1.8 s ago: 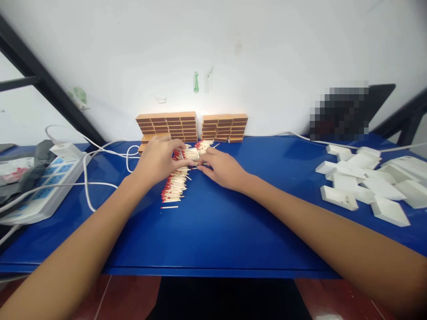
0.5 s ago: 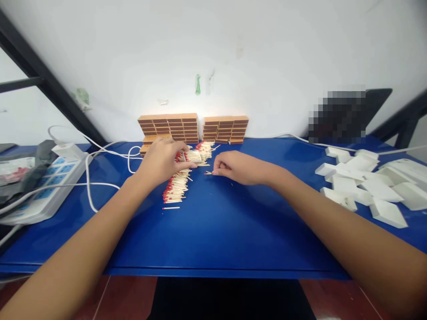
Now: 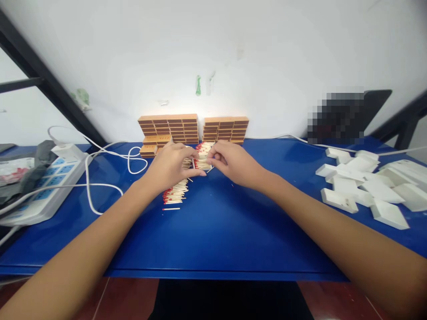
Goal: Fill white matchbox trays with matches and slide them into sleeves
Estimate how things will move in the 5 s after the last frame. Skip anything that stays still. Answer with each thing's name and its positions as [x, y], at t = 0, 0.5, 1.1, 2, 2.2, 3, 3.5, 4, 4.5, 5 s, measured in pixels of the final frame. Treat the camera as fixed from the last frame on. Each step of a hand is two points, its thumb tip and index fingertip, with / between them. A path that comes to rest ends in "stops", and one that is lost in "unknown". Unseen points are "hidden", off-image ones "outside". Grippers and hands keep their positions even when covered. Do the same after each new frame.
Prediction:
white matchbox tray with matches: [202, 164] [193, 154] [193, 154] [194, 155] [194, 155] [196, 159] [203, 165] [192, 155] [193, 156] [202, 164]
left hand: [206, 175]/[198, 160] [196, 162]/[186, 152] [197, 161]/[187, 152] [197, 162]/[186, 153] [197, 162]/[187, 153] [198, 168]/[190, 155] [207, 176]/[200, 161] [195, 161]/[184, 153] [196, 163]/[186, 154] [207, 175]/[198, 163]
right hand: [209, 160]/[212, 163] [211, 170]/[210, 168] [210, 160]/[204, 162] [209, 167]/[208, 169] [209, 167]/[209, 169] [210, 162]/[213, 165] [208, 160]/[210, 162] [209, 171]/[208, 171] [210, 170]/[212, 174] [211, 160]/[212, 163]

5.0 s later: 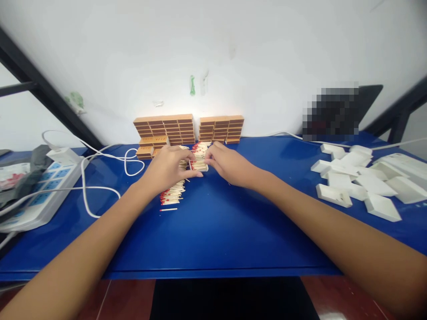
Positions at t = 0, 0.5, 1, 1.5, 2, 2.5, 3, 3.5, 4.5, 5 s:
white matchbox tray with matches: [199, 164] [196, 161] [189, 156] [197, 162] [189, 155] [186, 154] [186, 153] [190, 157] [184, 153] [191, 158]
left hand: [204, 175]/[195, 163] [200, 169]/[191, 158] [193, 162]/[182, 155] [200, 174]/[192, 160] [192, 163]/[183, 154] [190, 160]/[179, 153] [189, 161]/[179, 153] [192, 167]/[184, 155] [189, 159]/[178, 153] [194, 168]/[185, 156]
right hand: [207, 160]/[208, 163] [206, 156]/[207, 159] [202, 170]/[202, 171] [205, 160]/[206, 162] [205, 161]/[205, 163] [200, 166]/[200, 168] [201, 165]/[200, 167] [207, 157]/[208, 159] [201, 167]/[200, 168] [208, 154]/[208, 156]

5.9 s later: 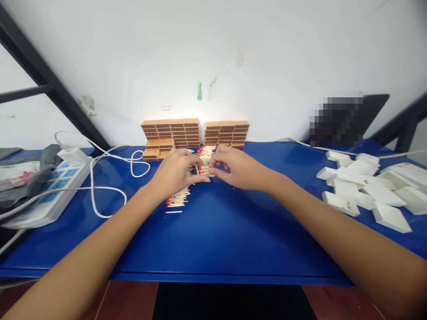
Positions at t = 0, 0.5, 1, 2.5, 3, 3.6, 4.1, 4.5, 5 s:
white matchbox tray with matches: [206, 171] [210, 179] [213, 180] [213, 180] [213, 180] [213, 179] [212, 180] [212, 178] [211, 165]
orange matchbox sleeve: [242, 123] [242, 123] [242, 123] [242, 123] [242, 123] [242, 123] [242, 123] [239, 120] [236, 153]
left hand: [210, 182]/[202, 167] [215, 191]/[206, 179] [215, 185]/[207, 182] [213, 188]/[206, 183] [212, 189]/[207, 182] [212, 188]/[207, 182] [214, 186]/[209, 172] [212, 186]/[205, 179] [211, 172]/[203, 166]
right hand: [212, 170]/[212, 172] [216, 177]/[218, 179] [219, 178]/[218, 181] [218, 178]/[219, 181] [219, 175]/[217, 178] [216, 177]/[220, 179] [245, 122]/[248, 130] [241, 121]/[247, 127] [237, 149]/[244, 158]

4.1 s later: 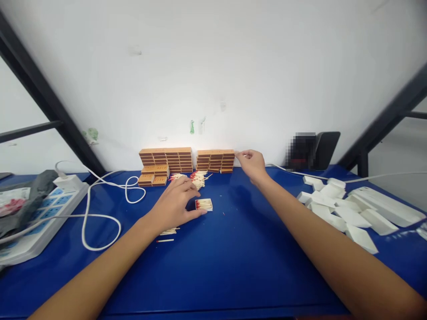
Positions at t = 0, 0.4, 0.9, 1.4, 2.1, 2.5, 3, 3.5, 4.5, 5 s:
white matchbox tray with matches: [204, 205] [205, 204] [203, 191] [206, 192] hidden hidden hidden hidden hidden hidden
orange matchbox sleeve: [228, 152] [227, 151] [223, 183] [222, 188] [213, 193] [209, 200] [210, 196] [158, 176] [157, 169] [158, 168]
left hand: [206, 212]/[202, 198] [205, 211]/[198, 204] [204, 198]/[196, 192] [207, 199]/[200, 191] [215, 209]/[206, 190] [215, 219]/[205, 196] [215, 214]/[202, 200] [167, 179]/[153, 184] [169, 178]/[152, 170] [169, 177]/[152, 168]
right hand: [233, 152]/[236, 158] [229, 150]/[235, 155] [225, 178]/[232, 185] [222, 186]/[229, 195] [218, 193]/[212, 185] [214, 205]/[207, 186] [216, 200]/[209, 188] [224, 189]/[219, 183] [221, 197]/[218, 199] [222, 197]/[220, 201]

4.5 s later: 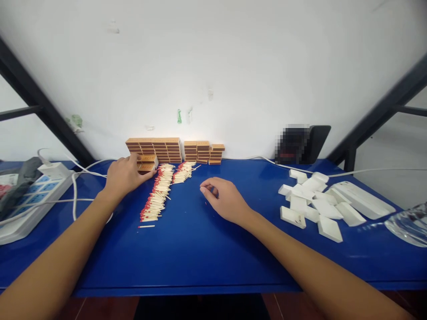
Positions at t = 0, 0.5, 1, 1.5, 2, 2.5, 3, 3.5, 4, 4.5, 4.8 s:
white matchbox tray: [286, 190] [286, 190] [286, 191] [217, 186] [197, 204] [202, 215] [199, 210] [195, 206] [195, 205] [196, 203] [195, 200]
small bunch of red-tipped matches: hidden hidden hidden hidden hidden [182, 179] [199, 182] [215, 188] [213, 189] [212, 190] [210, 189]
left hand: [155, 170]/[139, 161] [155, 168]/[139, 159] [174, 175]/[172, 171] [188, 190]/[185, 182] [200, 217]/[194, 205] [201, 226]/[196, 214] [198, 218]/[193, 209] [194, 213]/[192, 204] [192, 213]/[189, 206] [193, 211]/[191, 204] [193, 209]/[191, 200]
right hand: [203, 189]/[200, 191] [205, 189]/[203, 193] [281, 189]/[283, 182] [220, 194]/[220, 195] [187, 180]/[190, 180] [180, 180]/[182, 178] [198, 184]/[201, 183] [216, 190]/[219, 188] [217, 194]/[222, 198] [214, 202]/[216, 204] [212, 191]/[215, 194]

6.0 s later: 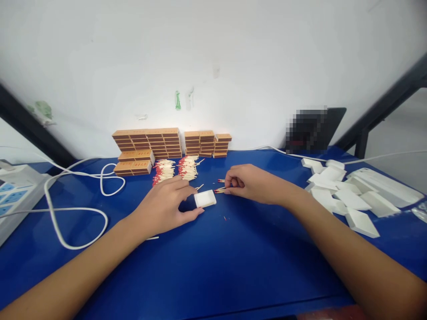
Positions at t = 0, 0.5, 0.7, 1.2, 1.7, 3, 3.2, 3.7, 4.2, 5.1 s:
white matchbox tray: [205, 199] [205, 200] [205, 200] [205, 199] [205, 198] [201, 199] [193, 190] [201, 200] stops
small bunch of red-tipped matches: [222, 190] [222, 190] [222, 190] [222, 190] [206, 196] hidden hidden hidden hidden hidden
left hand: [201, 207]/[198, 197] [201, 208]/[199, 196] [201, 209]/[198, 197] [200, 208]/[198, 197] [200, 204]/[198, 194] [196, 204]/[194, 198] [188, 197]/[185, 190] [196, 208]/[191, 202] stops
right hand: [225, 191]/[230, 191] [230, 193]/[233, 196] [232, 191]/[233, 194] [228, 188]/[231, 192] [214, 194]/[217, 198] [220, 188]/[224, 190] [211, 200]/[217, 201] [219, 185]/[220, 185] [222, 184]/[222, 189] [212, 190]/[212, 195]

